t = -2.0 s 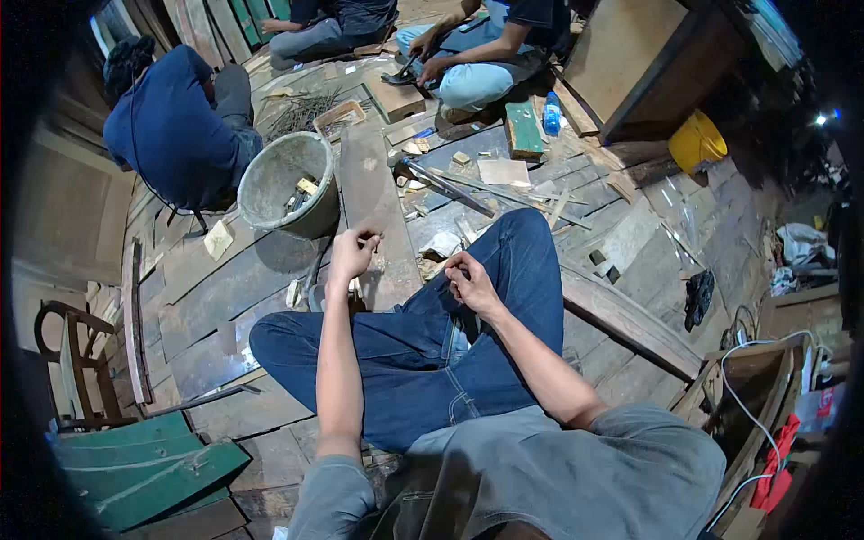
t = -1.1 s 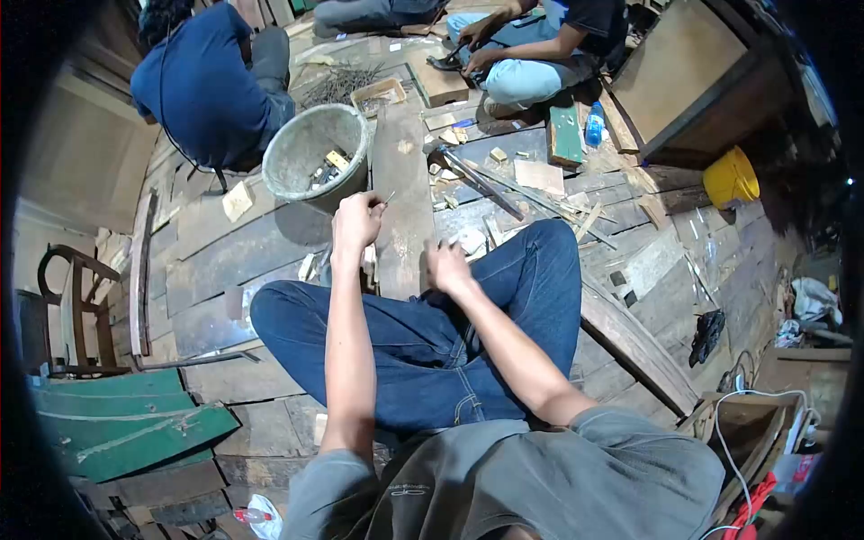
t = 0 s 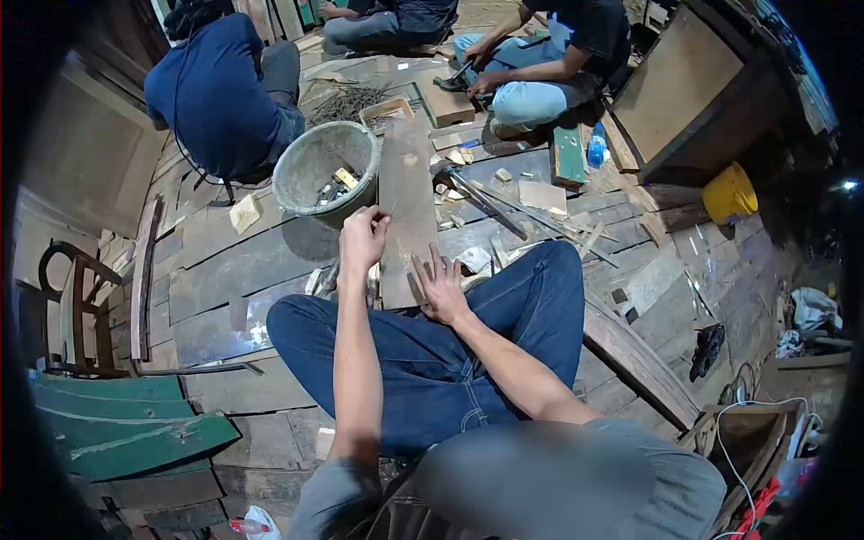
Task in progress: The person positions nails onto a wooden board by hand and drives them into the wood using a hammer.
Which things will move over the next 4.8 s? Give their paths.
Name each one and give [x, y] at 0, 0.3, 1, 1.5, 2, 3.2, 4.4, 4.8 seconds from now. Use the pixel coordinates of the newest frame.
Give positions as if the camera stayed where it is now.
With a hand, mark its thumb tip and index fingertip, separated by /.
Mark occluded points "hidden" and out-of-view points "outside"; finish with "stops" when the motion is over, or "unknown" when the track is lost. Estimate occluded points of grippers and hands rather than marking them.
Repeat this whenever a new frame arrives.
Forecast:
thin metal nail: [389, 217] [401, 229] [410, 229] [414, 232] [411, 224] [406, 227] stops
left hand: [386, 220]/[383, 214] [396, 235]/[395, 233] [406, 233]/[404, 231] [407, 236]/[405, 236] [409, 231]/[407, 229] [398, 233]/[400, 225] [398, 240]/[393, 237] [397, 241]/[394, 239]
right hand: [428, 304]/[416, 257] [427, 293]/[425, 244] [485, 206]/[490, 189] [486, 206]/[488, 194] [484, 208]/[490, 195] [475, 228]/[486, 243] [468, 230]/[479, 239] [476, 221]/[486, 237]

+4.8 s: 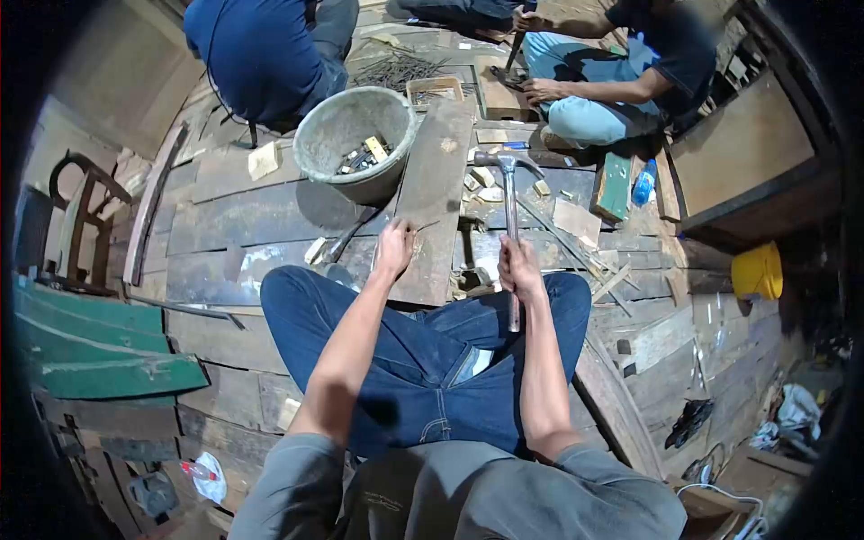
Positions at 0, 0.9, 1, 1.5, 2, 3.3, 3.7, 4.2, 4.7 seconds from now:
claw hammer with metal handle: [512, 225] [455, 249] [455, 246] [455, 253] [455, 239] [449, 242] [455, 234] [453, 235] [453, 255]
right hand: [501, 236]/[507, 256] [457, 271]/[469, 274] [456, 269]/[467, 272] [457, 275]/[468, 278] [458, 267]/[468, 272] [454, 268]/[463, 275] [455, 263]/[466, 269] [452, 265]/[464, 270] [459, 274]/[470, 275]

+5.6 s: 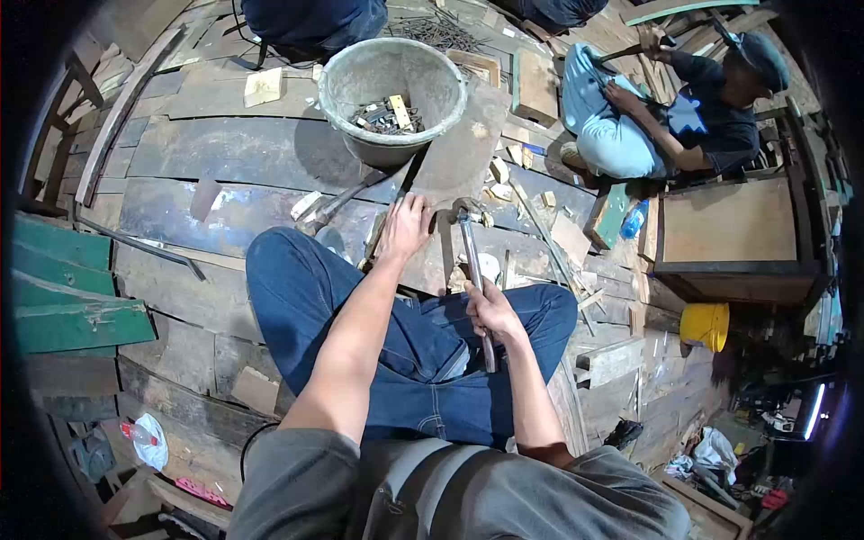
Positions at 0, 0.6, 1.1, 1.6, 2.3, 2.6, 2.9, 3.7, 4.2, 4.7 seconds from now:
claw hammer with metal handle: [474, 267] [474, 261] [477, 252] [469, 233] [471, 231] [480, 230] [480, 231] [488, 272] stops
thin metal nail: [440, 208] [434, 207] [435, 201] [435, 199] [435, 198] [433, 201] [435, 198] [466, 208] [466, 208] hidden
left hand: [428, 210]/[422, 205] [425, 208]/[421, 202] [425, 209]/[420, 203] [425, 209]/[419, 201] [423, 211]/[419, 203] [423, 212]/[418, 200] [424, 212]/[416, 205] [404, 187]/[418, 203] [493, 309]/[520, 391] [462, 212]/[454, 210]
right hand: [468, 282]/[467, 291] [471, 274]/[474, 298] [476, 266]/[479, 289] [471, 246]/[474, 267] [469, 245]/[470, 261] [474, 246]/[475, 260] [478, 248]/[481, 270] [484, 274]/[483, 301] [485, 276]/[484, 303] [488, 277]/[473, 299]

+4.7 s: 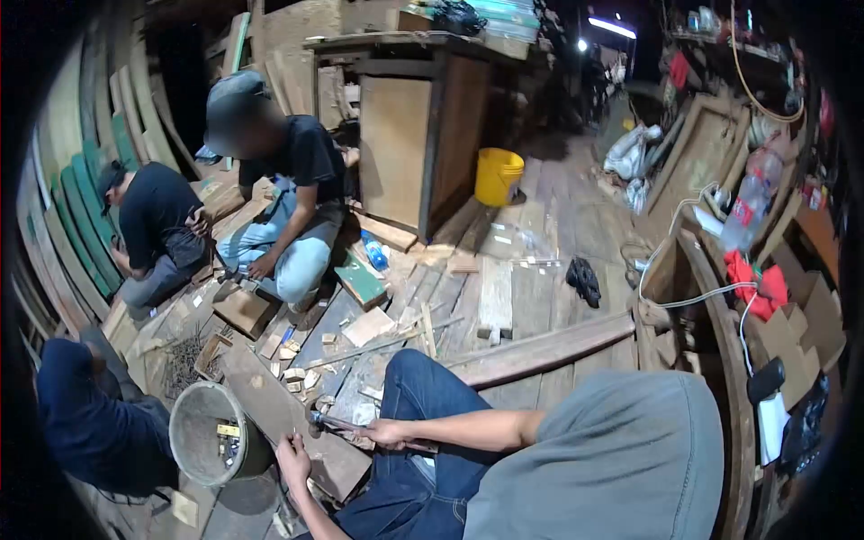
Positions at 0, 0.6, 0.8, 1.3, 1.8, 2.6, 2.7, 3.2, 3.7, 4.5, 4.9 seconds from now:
thin metal nail: hidden hidden hidden hidden [265, 445] [263, 433] [273, 433] [358, 436] [360, 433] [348, 434] [310, 439]
left hand: [297, 436]/[296, 440] [312, 442]/[293, 433] [317, 435]/[306, 428] [295, 450]/[291, 448] [285, 445]/[285, 443] [284, 434]/[290, 436] [288, 430]/[292, 429] [354, 442]/[357, 441] [357, 438]/[358, 438] [353, 448]/[349, 446] [310, 454]/[307, 453]

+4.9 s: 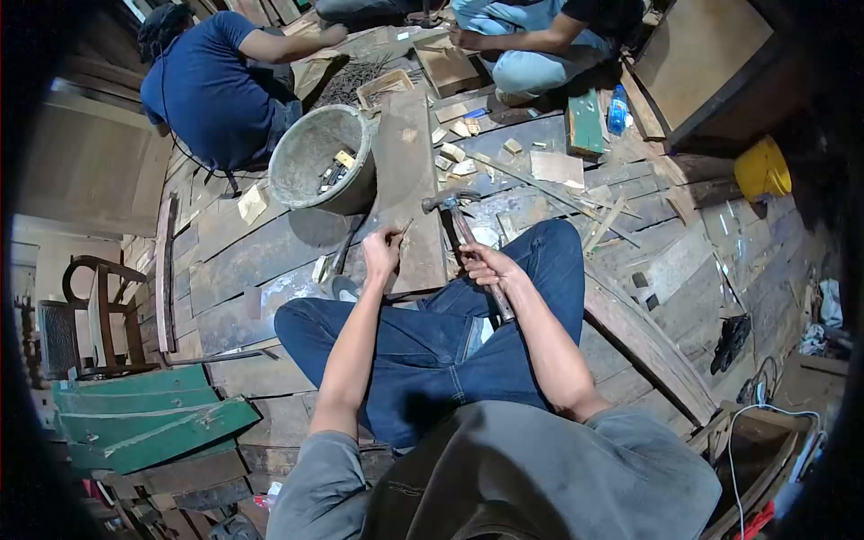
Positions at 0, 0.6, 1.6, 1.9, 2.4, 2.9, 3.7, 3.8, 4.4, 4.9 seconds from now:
thin metal nail: [408, 225] [403, 223] [414, 225] [424, 233] [419, 232] [416, 233] [416, 229] stops
left hand: [398, 235]/[397, 231] [392, 236]/[394, 232] [411, 231]/[412, 224] [422, 233]/[413, 229] [414, 233]/[414, 228] [412, 238]/[408, 234] [410, 232]/[408, 231] [407, 233]/[405, 231] stops

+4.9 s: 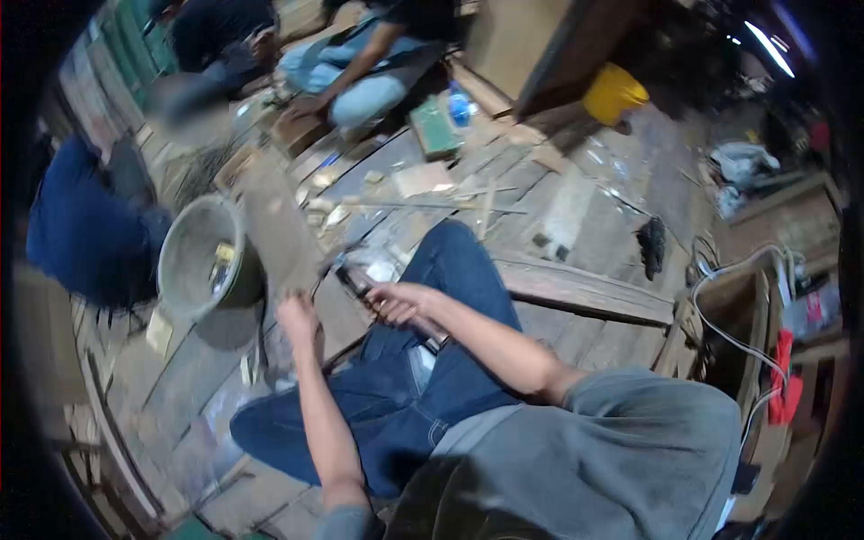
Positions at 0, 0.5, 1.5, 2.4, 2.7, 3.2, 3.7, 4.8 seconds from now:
claw hammer with metal handle: [373, 293] [374, 290] [362, 296] [349, 298] [346, 300] [340, 299] stops
right hand: [367, 294]/[379, 303] [367, 293]/[379, 304] [363, 305]/[377, 316] [353, 305]/[371, 311] [354, 309]/[365, 310] [351, 311]/[362, 311] stops

